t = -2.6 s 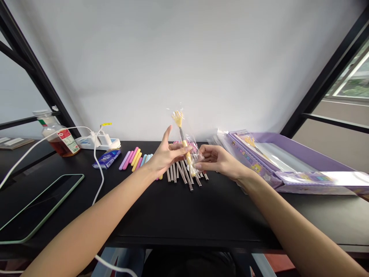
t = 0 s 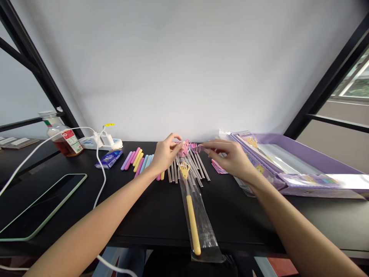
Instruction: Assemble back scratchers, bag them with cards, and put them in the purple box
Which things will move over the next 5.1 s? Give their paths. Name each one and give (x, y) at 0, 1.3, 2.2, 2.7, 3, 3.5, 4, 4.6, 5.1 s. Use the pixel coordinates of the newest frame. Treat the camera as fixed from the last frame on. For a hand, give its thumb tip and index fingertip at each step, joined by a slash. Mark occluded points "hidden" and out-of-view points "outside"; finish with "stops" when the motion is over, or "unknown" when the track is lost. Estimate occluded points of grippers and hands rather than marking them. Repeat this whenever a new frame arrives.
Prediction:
yellow back scratcher: (190, 204) (192, 207) (194, 208) (194, 204) (192, 203) (197, 201) (198, 170) (188, 155) (209, 153)
clear plastic bag: (196, 205) (198, 206) (200, 207) (199, 204) (198, 203) (201, 200) (198, 167) (188, 152) (208, 147)
small pink-purple card: (199, 149) (189, 149) (187, 156) (184, 155) (184, 153) (182, 155) (168, 132) (157, 121) (181, 118)
left hand: (185, 143)/(183, 143) (189, 142)/(185, 137) (187, 144)/(183, 137) (183, 146)/(179, 137) (183, 146)/(182, 146) (189, 165)/(185, 157) (180, 140)/(171, 125) (176, 135)/(163, 123) (200, 131)/(195, 133)
right hand: (206, 149)/(200, 148) (199, 148)/(191, 147) (193, 154)/(187, 153) (188, 167)/(201, 163) (184, 173)/(203, 167) (185, 172)/(204, 168) (190, 168)/(199, 176) (192, 166)/(198, 173) (208, 156)/(211, 157)

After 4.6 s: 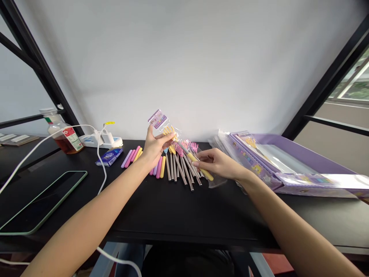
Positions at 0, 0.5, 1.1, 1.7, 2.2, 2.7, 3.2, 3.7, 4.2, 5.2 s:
yellow back scratcher: (187, 154) (208, 152) (262, 154) hidden hidden hidden hidden hidden hidden hidden
clear plastic bag: (187, 151) (207, 146) (264, 153) hidden hidden hidden hidden hidden hidden hidden
small pink-purple card: (157, 119) (181, 117) (243, 134) hidden hidden hidden hidden hidden hidden hidden
metal telescopic rod with pink claw: hidden hidden hidden hidden (199, 158) (198, 149) (189, 151) (190, 148) (222, 123) (228, 126)
pink handle grip: hidden hidden hidden hidden hidden (154, 168) (154, 168) (157, 168) (181, 157) (176, 146)
left hand: (176, 134)/(163, 122) (200, 130)/(194, 132) (253, 158)/(253, 157) (208, 144)/(209, 147) (179, 150)/(178, 155) (159, 148)/(160, 152) (160, 163)/(160, 161) (164, 160)/(166, 156) (186, 150)/(191, 144) (188, 147)/(191, 146)
right hand: (191, 164)/(197, 172) (207, 155)/(210, 156) (262, 157)/(265, 152) (235, 140)/(232, 141) (202, 162)/(199, 157) (195, 152)/(195, 150) (184, 153)/(189, 156) (186, 151)/(190, 153) (216, 123)/(219, 124) (218, 127)/(221, 128)

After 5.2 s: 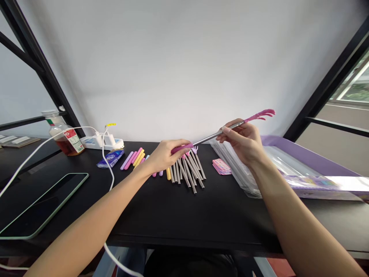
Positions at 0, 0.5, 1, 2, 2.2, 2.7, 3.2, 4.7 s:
metal telescopic rod with pink claw: (232, 128) (227, 135) (213, 138) (201, 153) (202, 152) (200, 154) (200, 146) (235, 133)
pink handle grip: (181, 148) (180, 149) (177, 147) (174, 153) (176, 154) (180, 154) hidden (160, 137)
left hand: (191, 149)/(194, 148) (191, 150)/(191, 154) (186, 148)/(187, 148) (185, 154)/(184, 159) (187, 154)/(184, 159) (187, 156)/(187, 155) (189, 152)/(190, 146) (169, 139)/(166, 138)
right hand: (222, 129)/(225, 130) (214, 138)/(217, 139) (215, 133)/(213, 135) (200, 152)/(204, 159) (200, 151)/(204, 158) (197, 153)/(201, 159) (197, 146)/(196, 147) (289, 126)/(292, 132)

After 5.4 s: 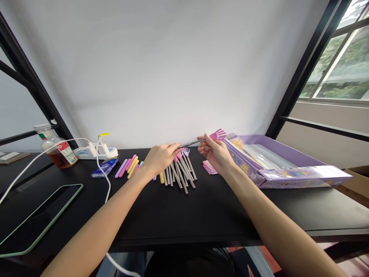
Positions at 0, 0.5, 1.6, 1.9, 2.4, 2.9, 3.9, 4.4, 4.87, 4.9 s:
metal telescopic rod with pink claw: (200, 141) (212, 138) (199, 140) (220, 142) (216, 140) (196, 146) (199, 153) (184, 134) (182, 136) (180, 135)
pink handle grip: (174, 148) (143, 144) (158, 149) (140, 150) (148, 151) (175, 152) (179, 159) (173, 165) stops
clear plastic bag: hidden hidden hidden hidden hidden hidden (228, 160) (205, 150) (193, 156) (192, 156)
left hand: (181, 150)/(180, 149) (152, 145)/(153, 145) (166, 151)/(164, 155) (145, 154)/(142, 156) (155, 154)/(149, 160) (183, 153)/(178, 161) (188, 162)/(187, 164) (182, 144)/(184, 152) (182, 146)/(182, 153) (180, 145)/(181, 152)
right hand: (204, 133)/(200, 139) (267, 130)/(255, 134) (221, 125)/(208, 122) (285, 125)/(271, 121) (260, 124)/(250, 117) (193, 138)/(189, 127) (226, 156)/(226, 151) (196, 152)/(189, 150) (189, 162)/(187, 163) (190, 159)/(188, 160)

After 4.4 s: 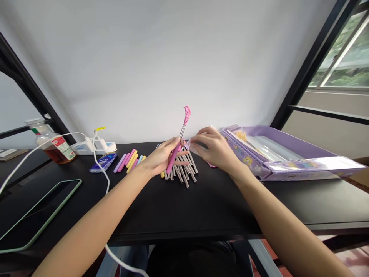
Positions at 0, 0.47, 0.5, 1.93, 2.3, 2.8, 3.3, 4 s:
metal telescopic rod with pink claw: (184, 125) (182, 129) (180, 127) (191, 128) (200, 136) (198, 126) (180, 146) (184, 152)
pink handle grip: (172, 159) (173, 159) (171, 158) (174, 160) (176, 164) (183, 156) (214, 168) hidden
clear plastic bag: (206, 142) (193, 149) (193, 149) (198, 146) (199, 162) (188, 155) (174, 146) (157, 136)
left hand: (182, 137)/(185, 145) (182, 139)/(182, 146) (180, 137)/(181, 145) (185, 143)/(190, 149) (193, 151)/(195, 154) (186, 142)/(189, 146) unknown
right hand: (198, 145)/(189, 143) (190, 155)/(187, 156) (190, 152)/(189, 154) (192, 142)/(196, 140) (201, 127)/(188, 129) (193, 134)/(192, 139) (185, 149)/(187, 156) (192, 155)/(185, 152)

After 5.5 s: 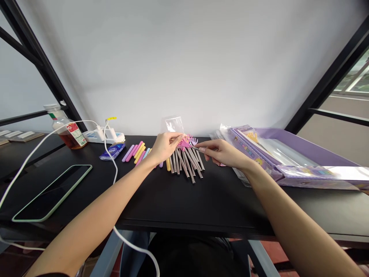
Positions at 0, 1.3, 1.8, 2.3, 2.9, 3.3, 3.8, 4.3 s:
clear plastic bag: (172, 128) (163, 127) (160, 130) (172, 127) (170, 131) (170, 131) (167, 130) (171, 130)
left hand: (186, 135)/(188, 138) (178, 129)/(181, 128) (180, 133)/(182, 130) (185, 135)/(188, 134) (183, 136)/(179, 116) (181, 132)/(176, 116) (178, 128)/(178, 117) (176, 128)/(178, 118)
right hand: (200, 151)/(194, 148) (190, 146)/(192, 153) (193, 146)/(195, 155) (192, 146)/(195, 154) (192, 147)/(191, 154) (193, 146)/(192, 148) (194, 146)/(192, 151) (196, 146)/(195, 153)

